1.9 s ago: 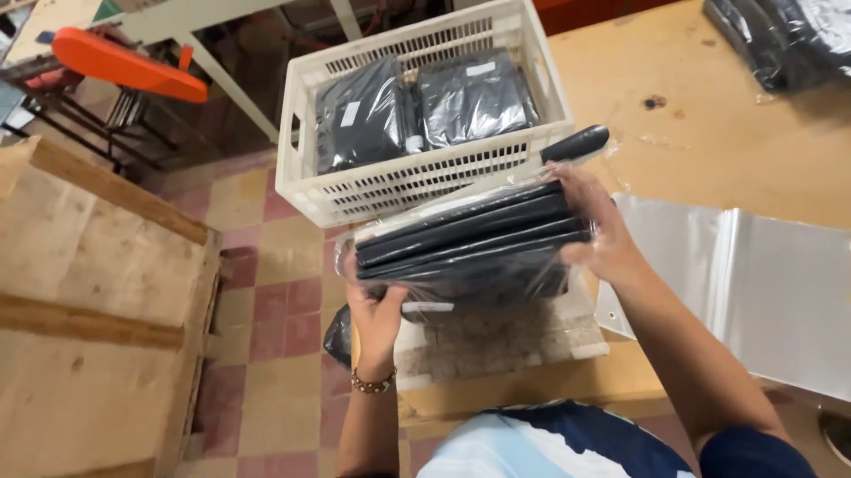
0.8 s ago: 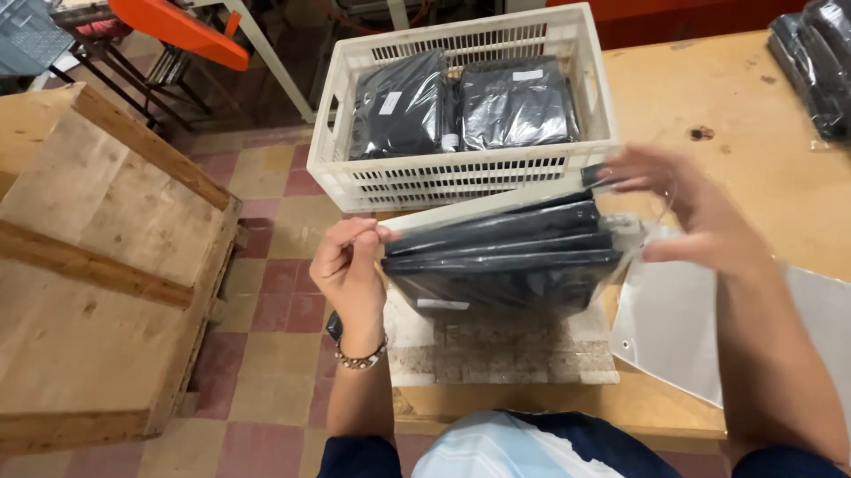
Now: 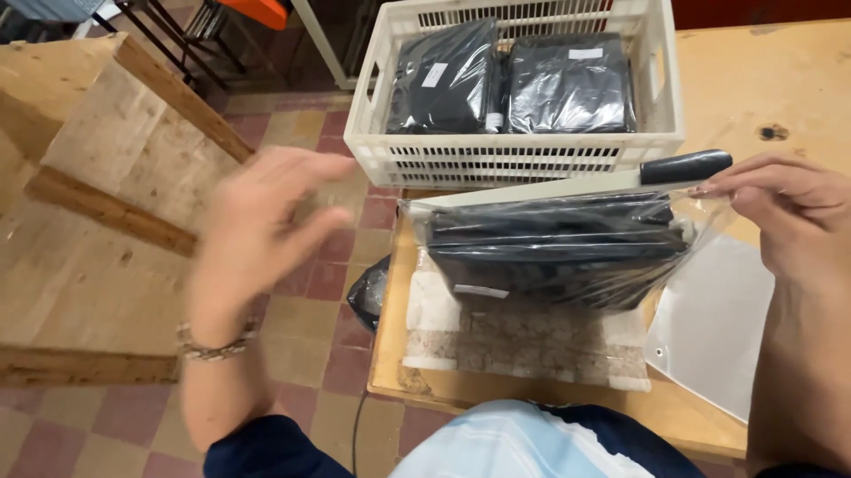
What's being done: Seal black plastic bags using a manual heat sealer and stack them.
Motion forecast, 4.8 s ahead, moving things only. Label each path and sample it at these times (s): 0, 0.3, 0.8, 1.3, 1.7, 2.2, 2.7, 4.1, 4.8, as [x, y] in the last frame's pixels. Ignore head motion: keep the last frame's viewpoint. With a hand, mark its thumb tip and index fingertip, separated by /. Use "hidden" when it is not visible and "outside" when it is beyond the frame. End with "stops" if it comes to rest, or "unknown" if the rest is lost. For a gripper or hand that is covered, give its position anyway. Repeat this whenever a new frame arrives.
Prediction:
clear-wrapped pack of black bags: [552, 255] [549, 254] [550, 259] [542, 249] [551, 308] [545, 331] [539, 332] [544, 313] [544, 309]
left hand: [343, 193]/[347, 173] [408, 202]/[399, 210] [447, 292]/[433, 181] [478, 272]/[467, 244] [479, 286]/[468, 254] [501, 247]/[488, 248] [477, 226]/[473, 231] [563, 252]/[556, 228] [596, 291]/[590, 243]
right hand: [731, 189]/[717, 183] [740, 188]/[722, 186] [745, 192]/[725, 186] [607, 296]/[619, 262] [614, 297]/[641, 230] [571, 249]/[590, 248] [584, 224]/[594, 237] [629, 221]/[634, 226] [694, 172]/[690, 185]

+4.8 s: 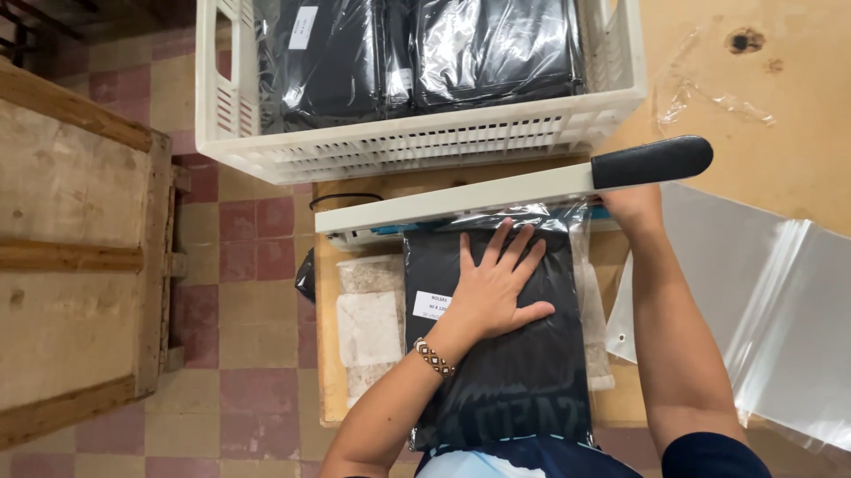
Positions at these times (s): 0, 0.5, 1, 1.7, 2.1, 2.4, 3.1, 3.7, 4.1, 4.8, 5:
clear-wrapped pack of black bags: [497, 339] [500, 342] [497, 343] [495, 332] [495, 328] [495, 331] [494, 323] [502, 326] [514, 327] [512, 359] [511, 355]
left hand: [555, 312]/[543, 244] [554, 308]/[543, 245] [553, 309]/[543, 245] [434, 379]/[391, 363] [446, 373]/[422, 356] [447, 346]/[428, 337] [454, 329]/[441, 319] [461, 332]/[450, 316] [467, 332]/[459, 319] [468, 364]/[463, 344] [467, 369]/[460, 348]
right hand: [664, 141]/[660, 158] [563, 130]/[574, 147] [537, 184]/[564, 174] [531, 195]/[555, 175] stops

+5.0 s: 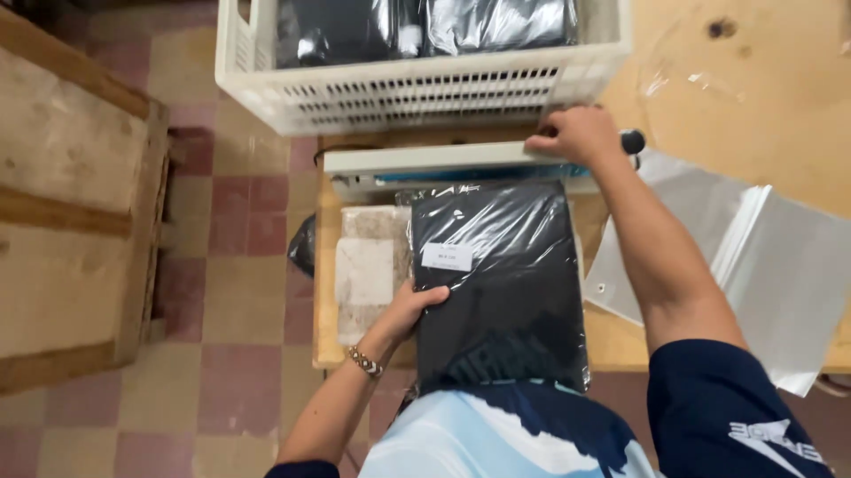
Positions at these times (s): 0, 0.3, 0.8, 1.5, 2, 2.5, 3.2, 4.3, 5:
clear-wrapped pack of black bags: [499, 285] [492, 283] [491, 282] [493, 277] [483, 276] [479, 266] [479, 266] [477, 278] [481, 262]
left hand: [458, 291]/[452, 280] [448, 279]/[444, 271] [439, 280]/[441, 270] [442, 276]/[444, 269] [432, 274]/[433, 261] [426, 231]/[399, 230] [534, 147]/[534, 146] [558, 235]/[553, 198] [512, 148]/[522, 143]
right hand: [525, 142]/[544, 132] [533, 120]/[545, 104] [573, 142]/[586, 150] [649, 114]/[644, 103] [547, 109]/[582, 133] [553, 102]/[575, 120] [556, 115]/[576, 129] [537, 143]/[568, 139] [551, 118]/[575, 129]

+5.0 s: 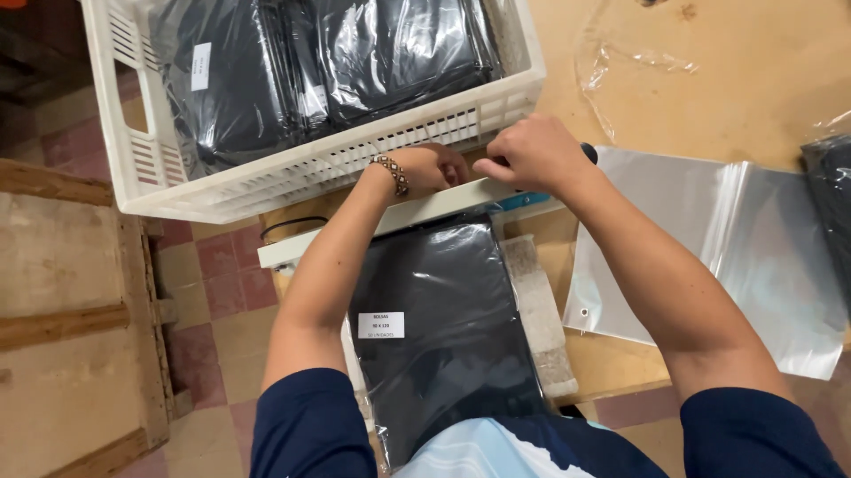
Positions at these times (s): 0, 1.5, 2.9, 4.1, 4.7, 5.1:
clear-wrapped pack of black bags: [441, 339] [441, 339] [441, 339] [466, 327] [467, 332] [448, 346]
left hand: [452, 198]/[463, 187] [465, 185]/[456, 188] [475, 184]/[477, 183] [421, 319]/[408, 314] [423, 328]/[411, 321] [400, 338]/[389, 331]
right hand: [481, 165]/[511, 168] [473, 195]/[506, 175] stops

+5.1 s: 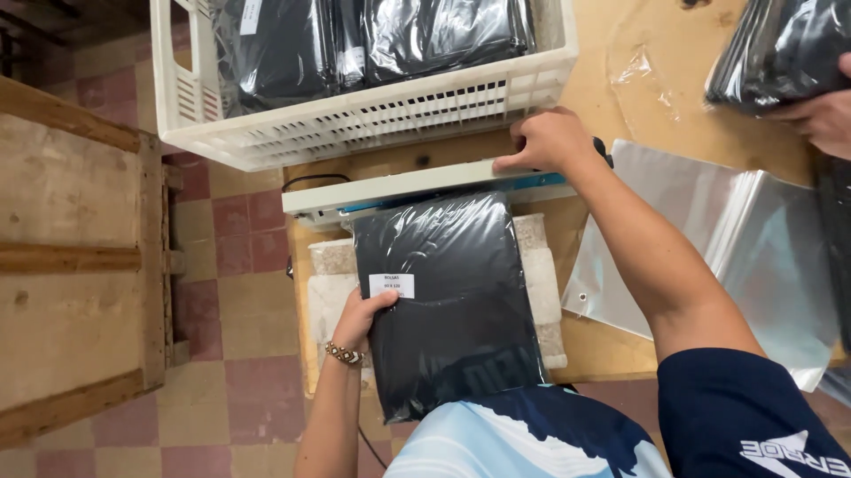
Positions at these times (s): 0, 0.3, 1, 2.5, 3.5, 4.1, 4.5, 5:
clear-wrapped pack of black bags: [448, 305] [450, 299] [409, 319] outside outside stops
clear plastic offcut strip: hidden hidden hidden hidden [508, 176] [667, 272] [647, 86] [637, 76]
left hand: [404, 291]/[394, 285] [406, 272]/[398, 271] [370, 340]/[358, 329] outside [274, 316]/[265, 302] [358, 330]/[361, 315] [510, 345]/[518, 328] [739, 275]/[740, 265]
right hand: [491, 170]/[527, 157] [491, 167]/[528, 155] [484, 159]/[518, 138] outside [487, 175]/[512, 179] [649, 244]/[650, 235] [673, 101]/[675, 91] [793, 187]/[793, 183]

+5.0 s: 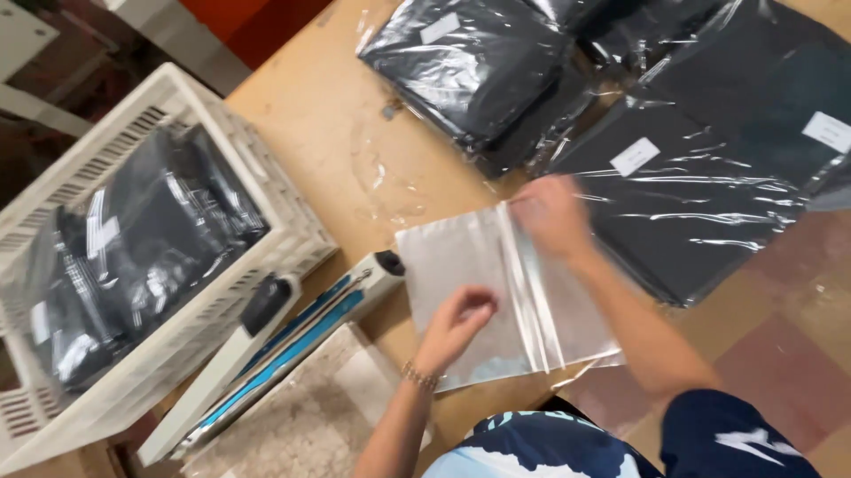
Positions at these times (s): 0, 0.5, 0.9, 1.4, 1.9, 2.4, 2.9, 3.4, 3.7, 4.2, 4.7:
clear-wrapped pack of black bags: [658, 199] [655, 206] [669, 214] [675, 242] [398, 405] outside outside [341, 448] [350, 449] [365, 435] [358, 445]
left hand: [495, 310]/[499, 297] [623, 225]/[613, 242] [648, 230]/[621, 222] [585, 344]/[560, 293] outside outside outside [224, 409]/[234, 407] [225, 411]/[236, 403] [222, 411]/[227, 408] [217, 408]/[211, 406]
right hand: [509, 211]/[510, 205] [731, 179]/[769, 185] [729, 207]/[738, 209] [709, 298]/[721, 261] [496, 405]/[496, 369] outside/[289, 451] [221, 477]/[226, 398] [279, 354]/[301, 338] [308, 335]/[324, 330] [325, 298]/[331, 296] [312, 317]/[324, 310]

